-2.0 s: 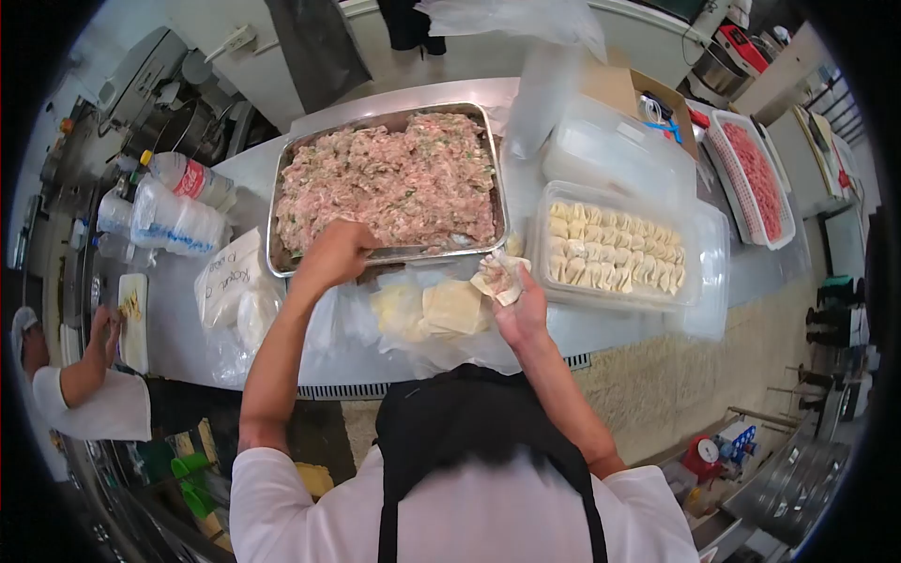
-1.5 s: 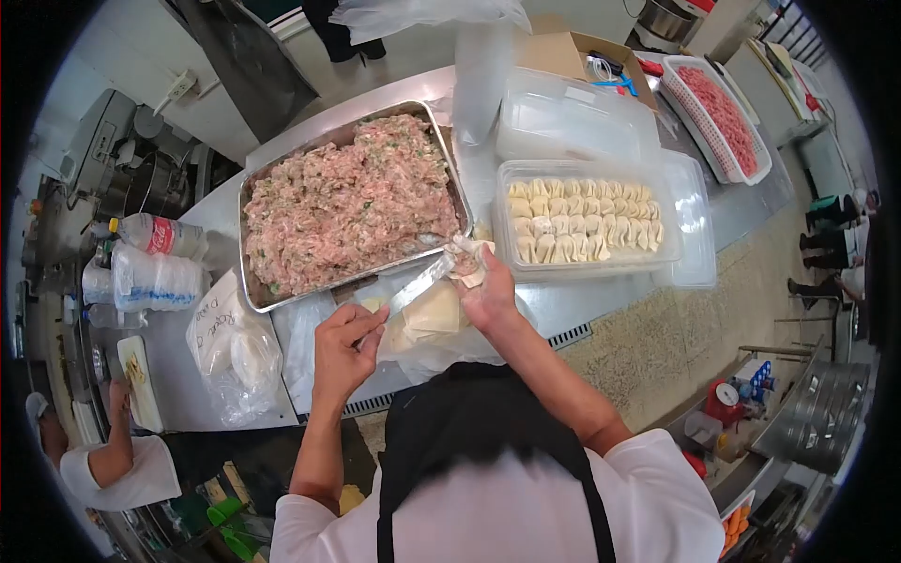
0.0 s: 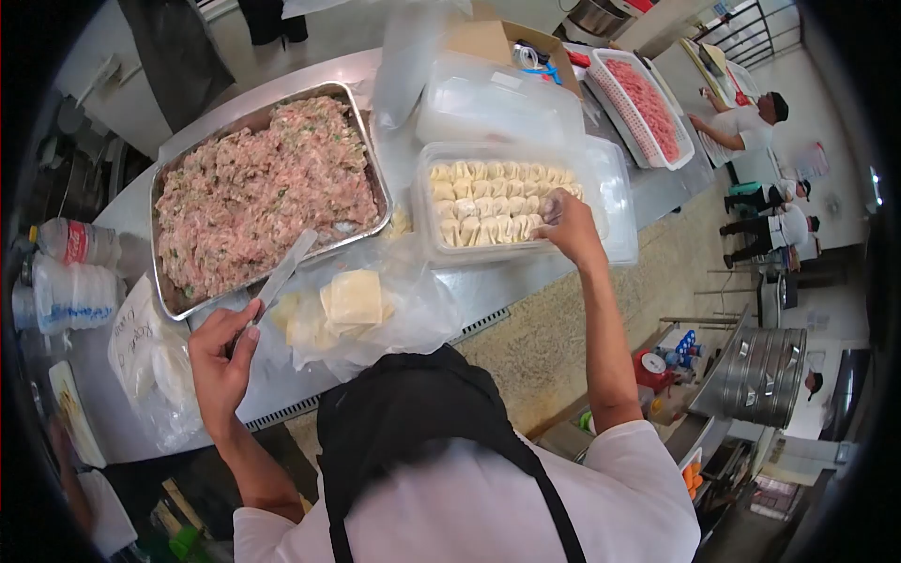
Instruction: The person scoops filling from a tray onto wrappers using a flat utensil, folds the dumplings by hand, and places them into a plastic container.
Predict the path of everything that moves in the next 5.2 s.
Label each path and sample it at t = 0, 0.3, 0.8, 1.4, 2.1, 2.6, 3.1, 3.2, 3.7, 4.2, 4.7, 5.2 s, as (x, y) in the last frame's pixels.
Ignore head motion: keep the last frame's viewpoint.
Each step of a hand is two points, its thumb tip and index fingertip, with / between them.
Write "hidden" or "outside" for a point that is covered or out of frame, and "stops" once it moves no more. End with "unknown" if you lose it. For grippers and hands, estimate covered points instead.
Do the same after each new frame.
flat metal spreading knife: (282, 274) (273, 282) (240, 275) (252, 272) (244, 272) (266, 267) (290, 296) (291, 296) (304, 300) (248, 280) (270, 262) (280, 261)
dumpling wrapper: (355, 297) (355, 297) (345, 298) (379, 277) (382, 269) (345, 244) (374, 271) (369, 272) (368, 281) (382, 264) (393, 266) (390, 261)
left hand: (255, 335)/(255, 302) (255, 334)/(250, 300) (214, 302)/(222, 285) (222, 292)/(234, 277) (211, 286)/(227, 267) (245, 293)/(257, 271) (274, 317)/(284, 303) (276, 316)/(283, 303) (289, 315)/(299, 301) (226, 311)/(235, 285) (237, 272)/(250, 256) (250, 273)/(264, 256)
right hand: (535, 239)/(547, 212) (460, 256)/(468, 239) (350, 305)/(352, 297) (403, 246)/(374, 249) (399, 247)/(377, 245) (365, 220)/(339, 218) (381, 245)/(370, 258) (374, 245)/(365, 256) (372, 253)/(358, 261) (403, 235)/(378, 234) (416, 241)/(387, 237) (411, 239)/(386, 235)

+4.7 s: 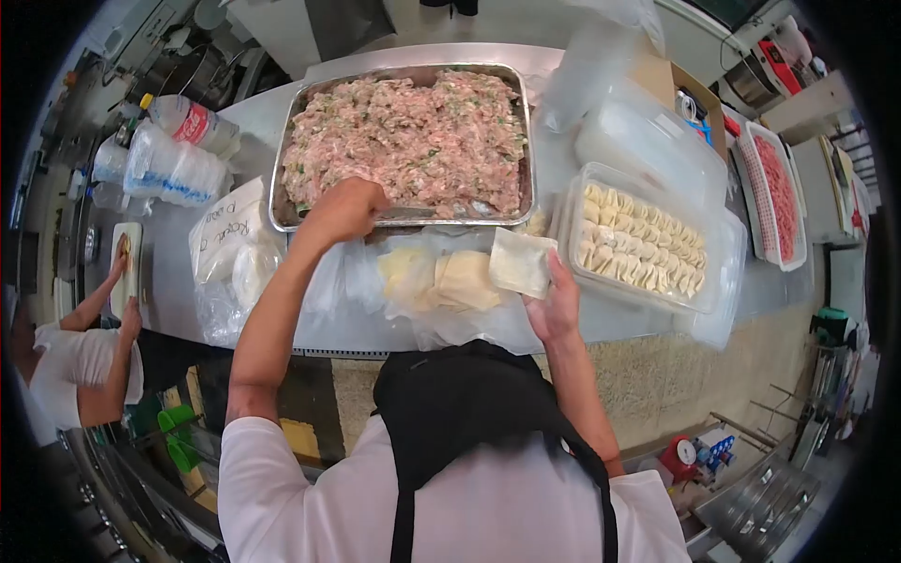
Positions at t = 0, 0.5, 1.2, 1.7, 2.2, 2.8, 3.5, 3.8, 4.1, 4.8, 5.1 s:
flat metal spreading knife: (403, 213) (414, 216) (441, 248) (420, 215) (452, 248) (453, 244) (399, 217) (421, 220) (407, 223) (358, 243) (344, 234)
dumpling wrapper: (522, 263) (520, 257) (518, 233) (523, 243) (518, 238) (500, 220) (711, 273) (694, 274) (684, 273) hidden hidden
left hand: (366, 209)/(384, 200) (378, 216)/(398, 205) (385, 267)/(416, 247) (379, 216)/(389, 214) (403, 277)/(424, 256) (414, 275)/(431, 257) (349, 276)/(359, 242) (367, 276)/(381, 240) (355, 279)/(367, 244) (337, 278)/(342, 255) (321, 246)/(330, 234)
right hand: (554, 249)/(527, 235) (549, 245)/(526, 232) (543, 221)/(517, 204) (555, 233)/(532, 218) (541, 228)/(519, 212) (531, 234)/(510, 200) (722, 250)/(713, 261) (683, 284)/(697, 269) (663, 290)/(683, 275) (457, 292)/(461, 284) (454, 291)/(461, 287)

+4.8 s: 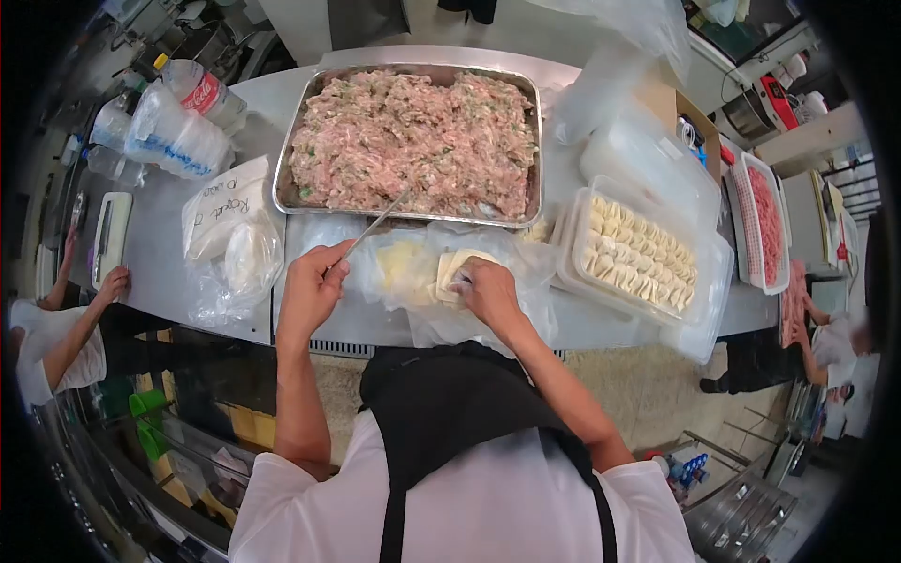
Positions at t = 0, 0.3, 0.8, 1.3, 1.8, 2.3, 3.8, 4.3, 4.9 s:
flat metal spreading knife: (370, 229) (357, 218) (413, 203) (426, 199) (461, 241) (502, 243) (439, 222) (419, 222) (411, 221)
dumpling wrapper: (462, 273) (467, 272) (509, 262) (520, 267) (517, 226) (530, 224) (688, 291) hidden hidden
left hand: (345, 263)/(352, 240) (332, 228)/(343, 216) (375, 201)/(385, 196) (396, 199)/(412, 190) (418, 264)/(434, 253) (465, 271)/(478, 259) (391, 268)/(402, 242) (378, 272)/(386, 241) (378, 265)/(382, 237)
right hand: (461, 289)/(464, 282) (457, 288)/(464, 284) (533, 252)/(513, 244) (545, 254)/(523, 240) (545, 217)/(522, 201) (558, 215)/(531, 195) (674, 305)/(693, 289) (667, 318)/(681, 316) (503, 474)/(503, 475)

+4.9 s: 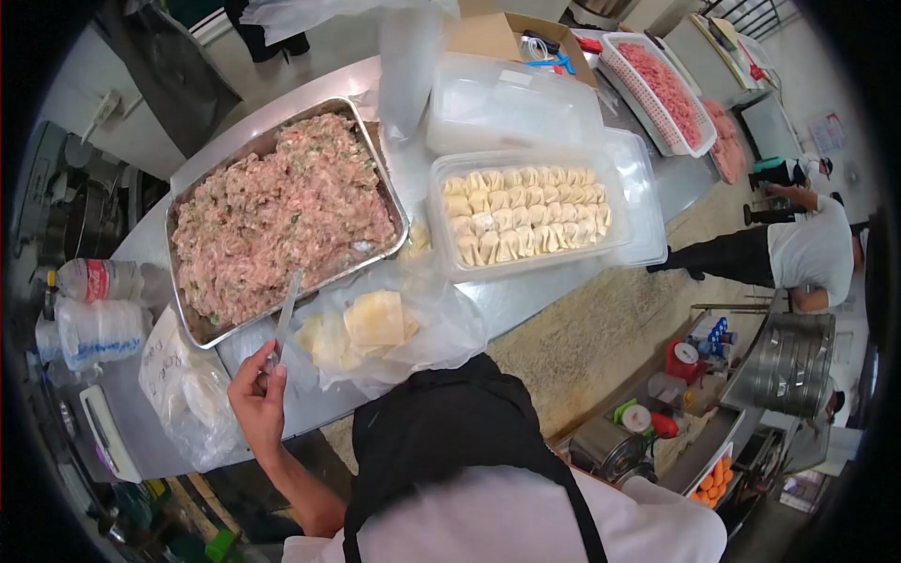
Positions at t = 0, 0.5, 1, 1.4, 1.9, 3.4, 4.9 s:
flat metal spreading knife: (286, 315) (287, 311) (264, 309) (258, 325) (292, 290) (302, 300) (295, 307)
dumpling wrapper: (376, 320) (376, 320) (376, 320) (372, 322) (402, 297) (395, 268) (643, 210)
left hand: (282, 369)/(271, 344) (282, 367)/(270, 340) (262, 361)/(257, 335) (231, 359)/(237, 340) (267, 303)/(272, 296) (276, 327)/(284, 307) (275, 370)/(271, 343)
right hand: (528, 455)/(530, 455) (538, 452)/(539, 452) (389, 342)/(387, 329) (371, 327)/(372, 319) (414, 269)/(384, 272) (415, 252)/(393, 246) (624, 189)/(619, 214)

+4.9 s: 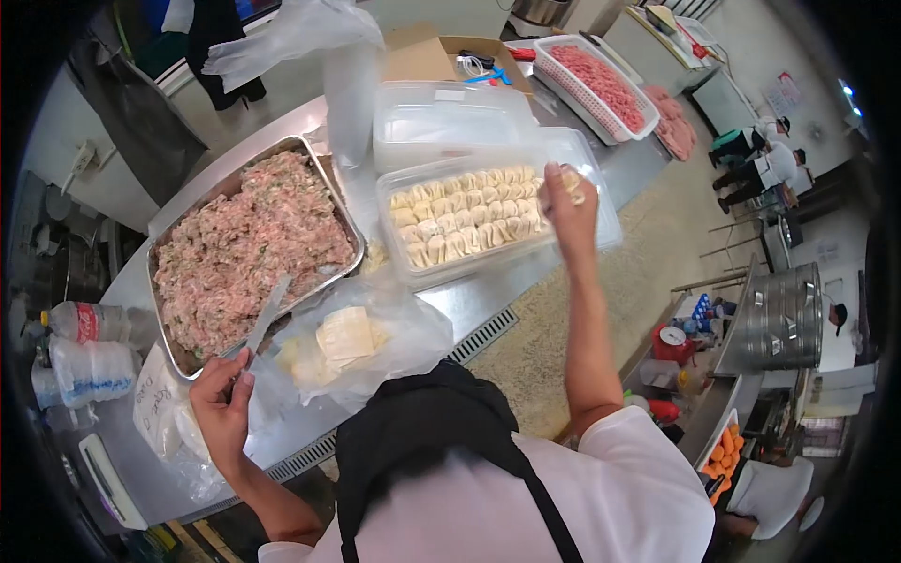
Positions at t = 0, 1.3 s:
flat metal spreading knife: (265, 318) (241, 336)
right hand: (544, 170)/(545, 194) (338, 361)/(333, 345)

